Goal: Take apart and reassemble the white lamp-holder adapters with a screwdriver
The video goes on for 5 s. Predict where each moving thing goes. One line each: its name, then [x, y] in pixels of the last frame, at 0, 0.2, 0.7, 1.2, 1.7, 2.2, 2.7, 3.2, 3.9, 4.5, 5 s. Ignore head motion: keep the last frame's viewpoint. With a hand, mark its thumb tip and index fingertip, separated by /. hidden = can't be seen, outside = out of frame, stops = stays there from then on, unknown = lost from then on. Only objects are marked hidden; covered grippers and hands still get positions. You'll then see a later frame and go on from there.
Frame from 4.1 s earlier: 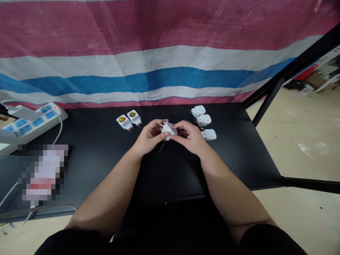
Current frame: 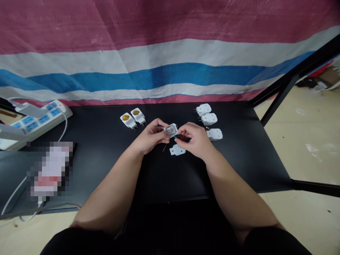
white lamp-holder adapter: [171, 130] [171, 127] [173, 126] [173, 130] [172, 127] [172, 126] [168, 123] [168, 122] [173, 126] [175, 128] [171, 124]
left hand: [172, 133]/[167, 127] [172, 132]/[168, 121] [174, 132]/[171, 121] [177, 136]/[170, 127] [175, 133]/[167, 125] [178, 135]/[171, 122] [174, 130]/[166, 120] [170, 125]/[164, 119] [175, 132]/[172, 122] [177, 134]/[174, 124] [174, 129]/[169, 120]
right hand: [177, 139]/[179, 136] [175, 135]/[180, 134] [178, 131]/[181, 130] [179, 129]/[179, 131] [180, 131]/[180, 131] [178, 127]/[175, 126] [186, 124]/[184, 125] [190, 120]/[189, 122] [179, 126]/[178, 127] [176, 128]/[184, 127] [175, 127]/[181, 124]

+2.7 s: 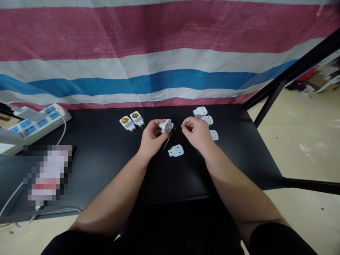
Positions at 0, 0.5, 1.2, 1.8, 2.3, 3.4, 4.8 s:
white lamp-holder adapter: [166, 126] [166, 125] [171, 129] [173, 131] [169, 127] [172, 130] [172, 135]
white adapter back cover: [176, 151] [176, 151] [176, 151] [176, 151] [176, 151] [176, 151] [174, 133]
left hand: [172, 133]/[165, 123] [168, 128]/[163, 122] [174, 134]/[170, 125] [175, 136]/[172, 127] [172, 132]/[167, 123] [177, 141]/[173, 126] [176, 141]/[175, 127]
right hand: [183, 127]/[181, 128] [188, 123]/[186, 125] [177, 128]/[176, 130] [174, 130]/[182, 130] [173, 130]/[179, 127] [177, 126]/[185, 129] [175, 139]/[173, 132]

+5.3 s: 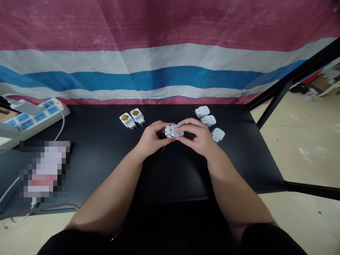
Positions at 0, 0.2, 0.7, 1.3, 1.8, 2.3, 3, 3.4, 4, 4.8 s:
white adapter back cover: [175, 130] [175, 131] [175, 127] [174, 128] [171, 126] [170, 127] [173, 130] [173, 129] [173, 130] [168, 129]
left hand: [175, 140]/[176, 126] [176, 141]/[176, 126] [176, 139]/[174, 128] [177, 139]/[174, 129] [168, 126]/[166, 121] [169, 128]/[170, 125] [170, 127]/[171, 131] [169, 127]/[168, 130] [169, 128]/[168, 130] [171, 131]/[169, 128]
right hand: [177, 137]/[174, 131] [176, 137]/[173, 132] [178, 135]/[175, 129] [177, 132]/[174, 128] [170, 137]/[173, 122] [169, 139]/[172, 125] [167, 147]/[173, 129] [169, 143]/[171, 128] stops

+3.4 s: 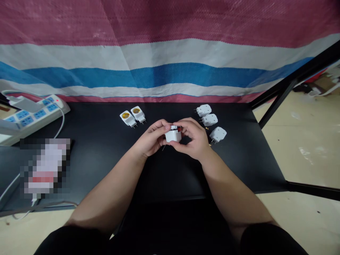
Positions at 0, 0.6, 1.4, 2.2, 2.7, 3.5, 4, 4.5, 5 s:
left hand: [170, 126]/[168, 129] [170, 127]/[168, 128] [172, 130]/[169, 127] [175, 137]/[172, 127] [176, 138]/[175, 127] [176, 134]/[174, 127] [174, 128]/[171, 129] [174, 131]/[169, 130] [175, 132]/[170, 124]
right hand: [170, 142]/[172, 126] [172, 142]/[172, 127] [171, 143]/[172, 128] [171, 143]/[172, 129] [176, 133]/[173, 129] [171, 145]/[172, 130] [169, 143]/[171, 130] [170, 144]/[170, 131] [177, 135]/[178, 131]

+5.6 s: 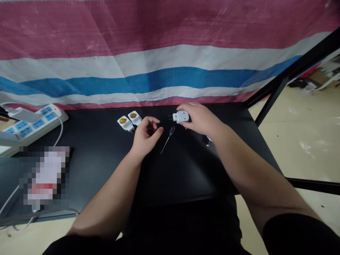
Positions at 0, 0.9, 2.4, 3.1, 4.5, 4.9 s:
white lamp-holder adapter: [135, 118] [135, 118] [135, 118] [135, 118] [137, 117] [148, 117]
small brass contact piece: hidden [186, 128] [186, 128] [187, 127] [184, 122] [184, 122]
left hand: [164, 129]/[160, 123] [166, 133]/[166, 131] [158, 129]/[159, 126] [186, 136]/[187, 128] [139, 119]/[141, 112] [148, 114]/[146, 109]
right hand: [182, 122]/[176, 113] [198, 109]/[194, 107] [211, 151]/[206, 146] [215, 150]/[213, 148] [214, 149]/[209, 141] [220, 148]/[217, 148]

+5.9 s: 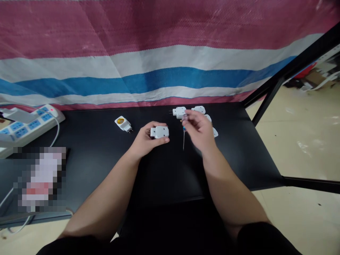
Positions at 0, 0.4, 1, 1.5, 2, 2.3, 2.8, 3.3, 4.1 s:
white lamp-holder adapter: [160, 132] [168, 141] [169, 143] [170, 143] [170, 143] [171, 144] [172, 145] stops
small screwdriver: [184, 133] [182, 127] [179, 128] [181, 130] [182, 129] [182, 130] [181, 131] [180, 133] [182, 134]
left hand: [169, 140]/[165, 126] [177, 152]/[170, 139] [177, 152]/[170, 141] [177, 152]/[174, 140] [176, 151]/[175, 140] [178, 153]/[176, 141] [178, 153]/[177, 142] [177, 155]/[177, 143] [177, 157]/[179, 144]
right hand: [182, 122]/[182, 113] [185, 125]/[185, 113] [180, 127]/[183, 117] [182, 126]/[187, 118] [183, 126]/[187, 118] [179, 129]/[184, 123] [175, 129]/[181, 127] [176, 134]/[176, 127] [189, 117]/[181, 129]

